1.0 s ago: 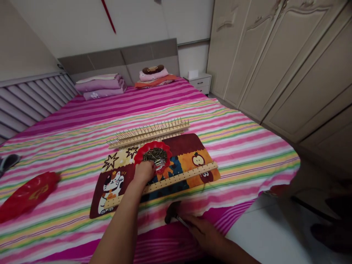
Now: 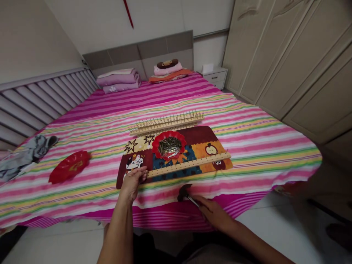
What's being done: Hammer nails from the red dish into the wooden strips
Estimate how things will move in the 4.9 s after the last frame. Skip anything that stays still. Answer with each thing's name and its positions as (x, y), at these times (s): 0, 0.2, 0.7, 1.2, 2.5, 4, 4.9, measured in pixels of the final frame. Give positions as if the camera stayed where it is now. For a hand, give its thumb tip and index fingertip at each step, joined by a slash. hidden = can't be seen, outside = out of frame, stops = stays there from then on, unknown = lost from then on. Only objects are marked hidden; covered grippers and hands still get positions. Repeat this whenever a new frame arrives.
claw hammer: (190, 198) (190, 198) (190, 198) (179, 193) (189, 198) (186, 201) (158, 170)
metal nail: hidden hidden hidden hidden (167, 153) (145, 172) (148, 172)
left hand: (146, 171)/(145, 168) (149, 171)/(147, 168) (150, 169)/(150, 168) (151, 170)/(153, 171) (167, 155)/(168, 155) (145, 171)/(145, 172) (146, 172)/(148, 173)
right hand: (199, 205)/(188, 196) (199, 205)/(188, 197) (199, 205)/(188, 197) (190, 201)/(178, 191) (195, 203)/(185, 194) (197, 209)/(185, 199) (167, 180)/(157, 170)

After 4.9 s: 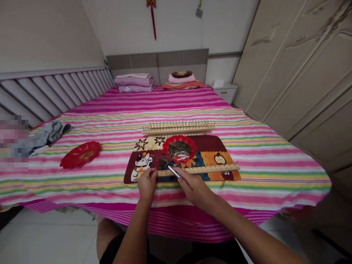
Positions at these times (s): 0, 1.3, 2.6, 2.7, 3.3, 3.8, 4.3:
claw hammer: (172, 169) (197, 200) (192, 202) (192, 203) (191, 205) (160, 165) (183, 197)
left hand: (155, 170)/(157, 171) (180, 157)/(181, 158) unknown
right hand: (180, 180)/(170, 168) (205, 207)/(194, 196) (201, 211)/(190, 201) (201, 211)/(191, 202) (200, 214)/(189, 205) (168, 174)/(159, 166) (193, 204)/(181, 195)

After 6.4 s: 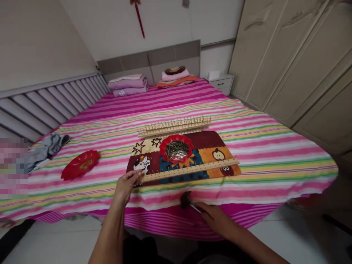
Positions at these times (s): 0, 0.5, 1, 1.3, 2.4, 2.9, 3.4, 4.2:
claw hammer: (191, 205) (192, 205) (187, 206) (157, 179) (162, 178) (191, 200) (193, 197) hidden
left hand: (144, 172)/(142, 170) (145, 171)/(145, 171) (146, 174)/(146, 175) (146, 175)/(147, 177) (146, 176)/(147, 178) (162, 162)/(162, 162) (175, 157)/(175, 159) (172, 156)/(173, 156)
right hand: (201, 212)/(189, 203) (202, 213)/(190, 204) (196, 213)/(185, 204) (168, 187)/(156, 179) (172, 188)/(160, 179) (200, 206)/(189, 197) (202, 201)/(189, 194) unknown

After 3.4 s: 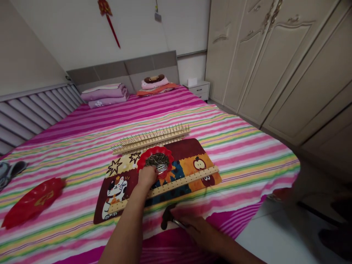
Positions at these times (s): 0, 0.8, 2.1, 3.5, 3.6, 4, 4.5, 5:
claw hammer: (174, 221) hidden (173, 224) (161, 234) (173, 232) (178, 228) stops
metal nail: hidden (153, 168) (116, 202) hidden hidden hidden hidden hidden
metal nail: hidden hidden hidden hidden hidden hidden (147, 168) (108, 204)
left hand: (156, 173)/(156, 174) (152, 172)/(154, 172) (116, 201)/(118, 201) (113, 205)/(114, 200) (114, 200)/(113, 195) (156, 173)/(158, 174) (145, 170)/(145, 170) (107, 205)/(105, 205)

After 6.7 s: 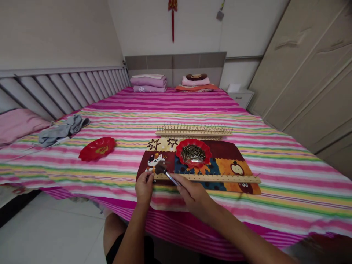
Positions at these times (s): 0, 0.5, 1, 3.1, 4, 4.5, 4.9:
claw hammer: (169, 175) (210, 226) (204, 227) (239, 225) (236, 225) (234, 224) (232, 222)
long wooden strip with holes: (201, 177) (201, 177) (201, 177) (201, 177) (185, 175) (158, 174) (157, 174)
right hand: (178, 186)/(167, 174) (220, 238)/(207, 227) (214, 238)/(203, 224) (251, 242)/(234, 222) (246, 242)/(232, 220) (245, 241)/(230, 220) (243, 241)/(229, 219)

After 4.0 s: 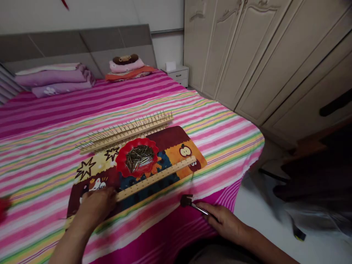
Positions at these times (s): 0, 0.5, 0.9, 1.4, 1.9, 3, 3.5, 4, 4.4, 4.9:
claw hammer: (197, 207) (195, 207) (193, 207) (193, 207) (192, 206) (193, 206) (194, 202) (174, 178) (187, 195) (190, 203)
long wooden strip with holes: (141, 186) (110, 202) (104, 207) (93, 214) stops
metal nail: hidden hidden hidden hidden (141, 163) (160, 174) (161, 174) (162, 176) (161, 174) hidden
left hand: (111, 198)/(111, 200) (79, 212)/(80, 211) unknown
right hand: (207, 216)/(193, 205) (205, 217)/(191, 205) (204, 217)/(190, 205) (204, 216)/(190, 205) (203, 215)/(189, 205) (205, 216)/(190, 205) (203, 211)/(190, 199) (187, 189)/(172, 175) (199, 206)/(186, 193) (199, 212)/(187, 202)

